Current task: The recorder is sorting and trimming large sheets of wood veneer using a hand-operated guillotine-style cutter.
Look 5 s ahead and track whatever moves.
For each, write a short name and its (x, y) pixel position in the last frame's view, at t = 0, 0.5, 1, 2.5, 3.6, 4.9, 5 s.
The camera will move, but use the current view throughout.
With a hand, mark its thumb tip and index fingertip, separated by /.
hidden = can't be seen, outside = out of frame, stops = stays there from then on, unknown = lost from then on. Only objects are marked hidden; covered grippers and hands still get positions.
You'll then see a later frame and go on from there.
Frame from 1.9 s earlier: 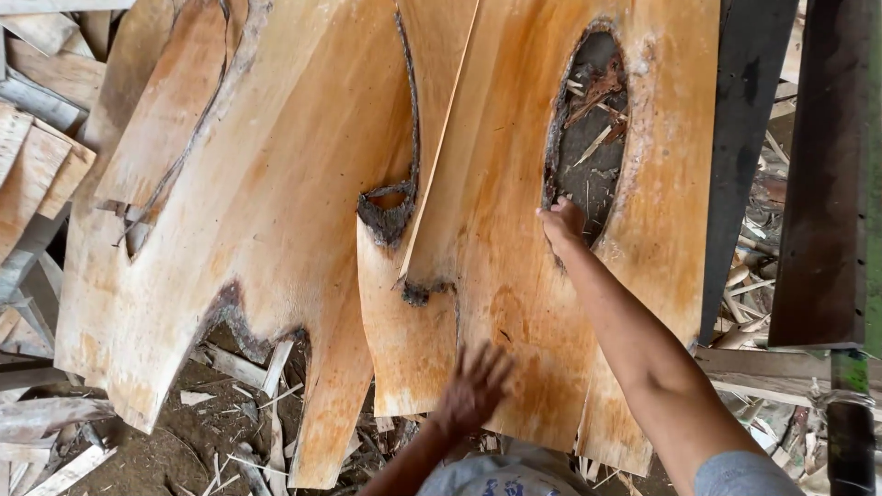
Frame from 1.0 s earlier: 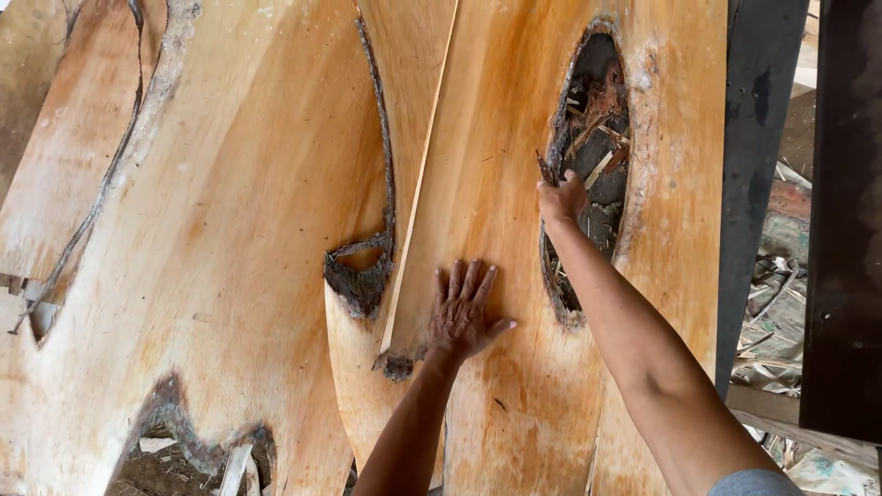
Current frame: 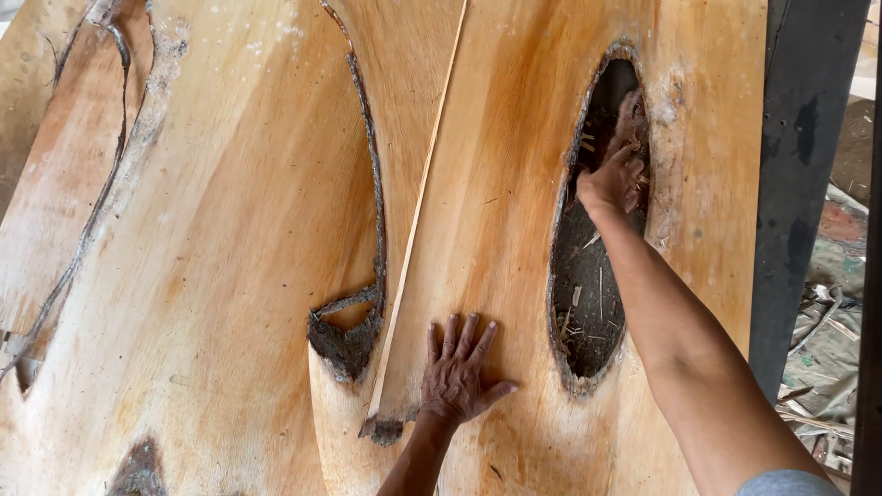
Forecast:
veneer sheet with oval hole: (537, 331) (537, 331) (537, 331) (651, 296) (496, 351) hidden hidden
green cutter blade arm with black handle: (872, 317) (872, 317) (872, 317) (872, 317) (872, 317) outside outside
left hand: (518, 386)/(491, 322) (520, 388)/(493, 322) (509, 392)/(487, 335) outside unknown
right hand: (591, 170)/(630, 146) (604, 246)/(608, 235) outside outside outside outside outside

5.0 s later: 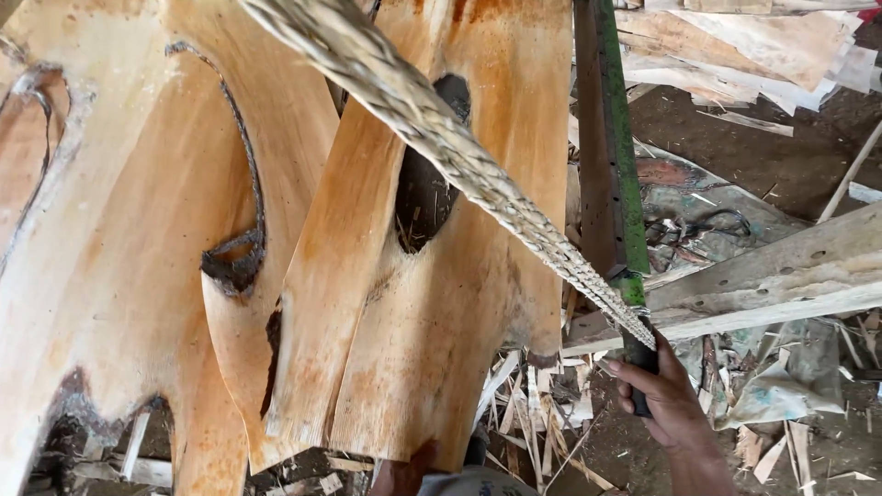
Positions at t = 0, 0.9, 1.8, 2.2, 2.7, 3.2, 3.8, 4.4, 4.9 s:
veneer sheet with oval hole: hidden (446, 243) (433, 222) (439, 223) (438, 215) (445, 173) (430, 185) (419, 224) (417, 260)
green cutter blade arm with black handle: (613, 172) (624, 169) (616, 161) (619, 175) (597, 166) (598, 170) (567, 181) (594, 190) (591, 185)
right hand: (613, 366)/(633, 318) (629, 356)/(640, 322) (619, 359)/(633, 321) (622, 361)/(636, 324) (595, 358)/(615, 333) (594, 358)/(612, 335) (558, 363)/(580, 337) (612, 363)/(594, 352) (538, 332)/(534, 337)

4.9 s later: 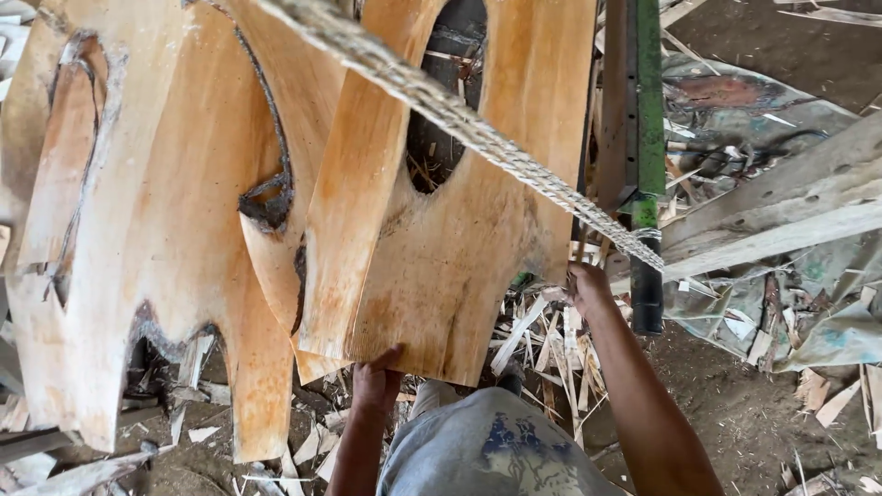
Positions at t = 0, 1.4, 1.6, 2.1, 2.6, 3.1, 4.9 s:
veneer sheet with oval hole: (444, 190) (489, 187) (484, 189) (482, 185) (477, 184) (482, 202) (398, 221)
short dark bark strip: (299, 282) (299, 282) (223, 343) (207, 311) (151, 291) (234, 320) (234, 320)
left hand: (393, 346)/(391, 335) (368, 324)/(356, 318) (371, 315)/(361, 306) (345, 279)/(348, 277) (255, 257)/(237, 261) (373, 336)/(356, 324) (323, 401)/(329, 396)
right hand: (568, 261)/(563, 265) (552, 305)/(549, 297) (551, 310)/(550, 303) (547, 299)/(546, 292) (543, 300)/(542, 290) (520, 313)/(543, 290) (441, 323)/(462, 291)

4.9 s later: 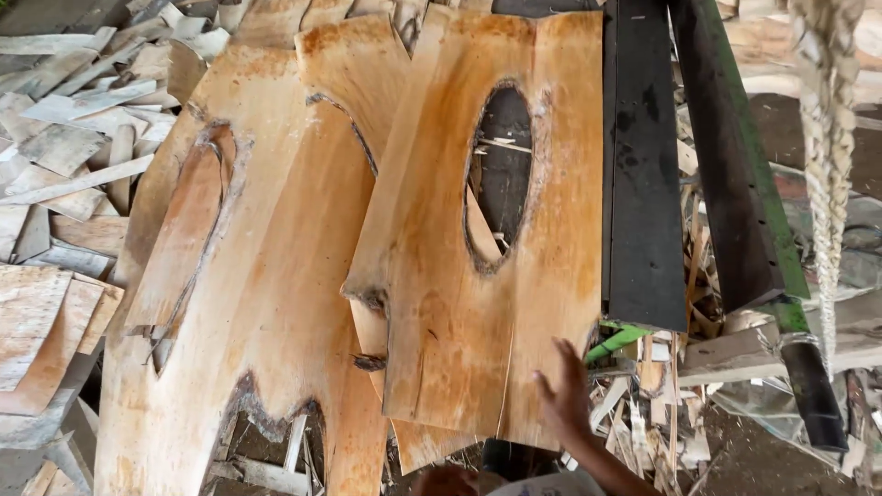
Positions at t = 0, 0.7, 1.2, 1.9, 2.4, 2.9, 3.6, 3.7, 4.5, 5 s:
veneer sheet with oval hole: (489, 269) (496, 260) (561, 277) (587, 266) (531, 277) (133, 347) outside stops
narrow veneer sheet with curved notch: (365, 110) (365, 110) (365, 110) (365, 110) (365, 110) (365, 110) (365, 110) (365, 110) (365, 110) (390, 245)
left hand: (406, 445)/(411, 441) (429, 380)/(410, 376) (481, 398)/(475, 397) (516, 339)/(510, 323) (478, 398)/(469, 377) (274, 445)/(266, 423) (127, 411)/(91, 428) (250, 396)/(236, 389) (384, 437)/(350, 405) (388, 406)/(388, 397)
right hand: (532, 370)/(553, 338) (569, 362)/(565, 354) (669, 386)/(670, 381) (652, 402)/(649, 385) (609, 393)/(605, 367) unknown

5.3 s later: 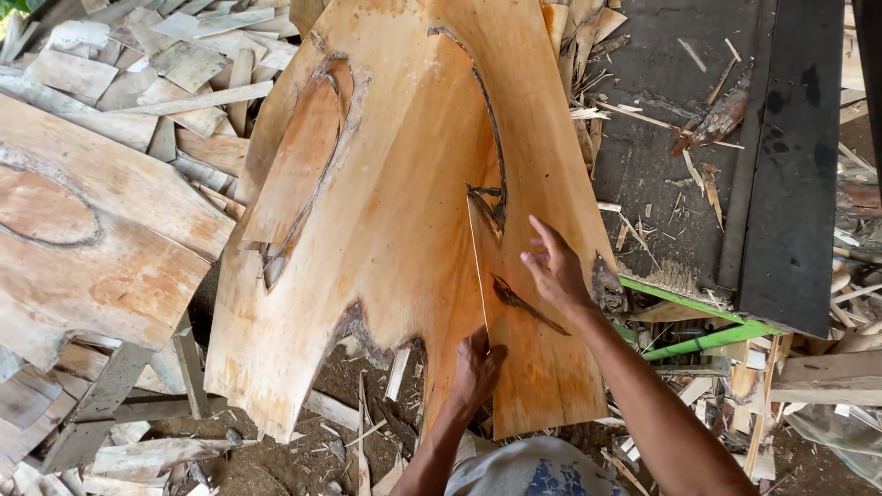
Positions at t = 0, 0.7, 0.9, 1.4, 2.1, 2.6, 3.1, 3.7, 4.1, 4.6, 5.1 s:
narrow veneer sheet with curved notch: (544, 193) (549, 175) (551, 170) (569, 207) (589, 252) (589, 251) (583, 248) (578, 240) (591, 252) (602, 233) (607, 246)
dark knot of bark: (488, 207) (495, 217) (506, 228) (551, 269) (547, 320) (542, 322) (544, 320) (523, 316) hidden hidden hidden
long thin bark strip: (493, 124) (493, 124) (493, 124) (493, 124) (493, 124) (493, 124) (493, 124) (493, 124) (493, 124) (569, 288) (567, 288)
left hand: (499, 348)/(498, 345) (475, 358)/(472, 357) (508, 350)/(508, 348) (572, 317)/(575, 313) (559, 314)/(557, 320) (550, 329)/(543, 328) (546, 327)/(548, 325) (544, 302)/(543, 308) (564, 294)/(563, 296) (610, 363)/(608, 367) (553, 261)/(547, 279)
right hand: (523, 255)/(533, 218) (505, 208)/(499, 192) (532, 208)/(534, 194) (650, 343)/(653, 308) (597, 434)/(582, 376) (596, 438)/(579, 381) (630, 426)/(620, 390) (634, 435)/(622, 396) (632, 424)/(621, 407) (575, 289)/(581, 282) (579, 301)/(579, 300)

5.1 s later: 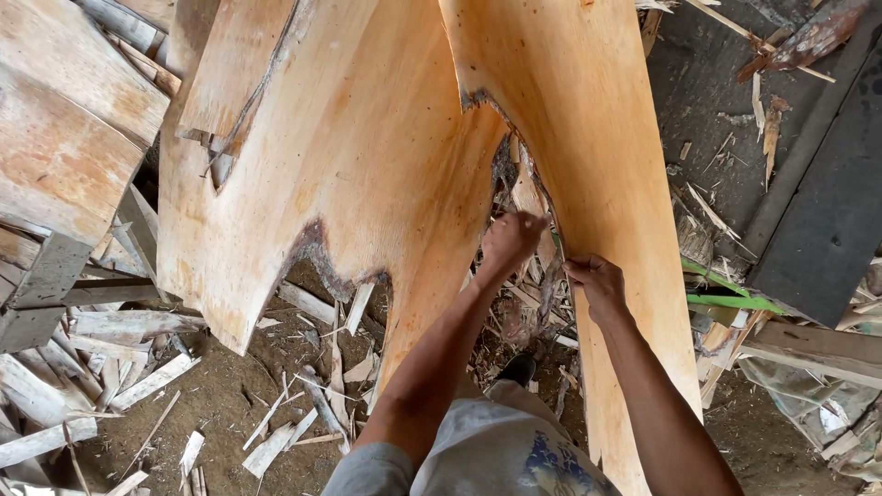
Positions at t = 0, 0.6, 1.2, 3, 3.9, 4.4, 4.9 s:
narrow veneer sheet with curved notch: (613, 207) (582, 193) (590, 213) (633, 260) outside (634, 174) (654, 183)
long thin bark strip: (555, 234) (527, 232) (646, 337) hidden hidden hidden hidden
curved pale bark sliver: hidden hidden (509, 200) (581, 184) outside hidden hidden
left hand: (546, 218)/(534, 237) (533, 216)/(524, 224) (552, 251)/(550, 255) (601, 297)/(601, 285) outside (547, 314)/(531, 281) (583, 338)/(584, 315)
right hand: (566, 264)/(567, 262) (538, 240)/(540, 236) (635, 294)/(637, 292) unknown

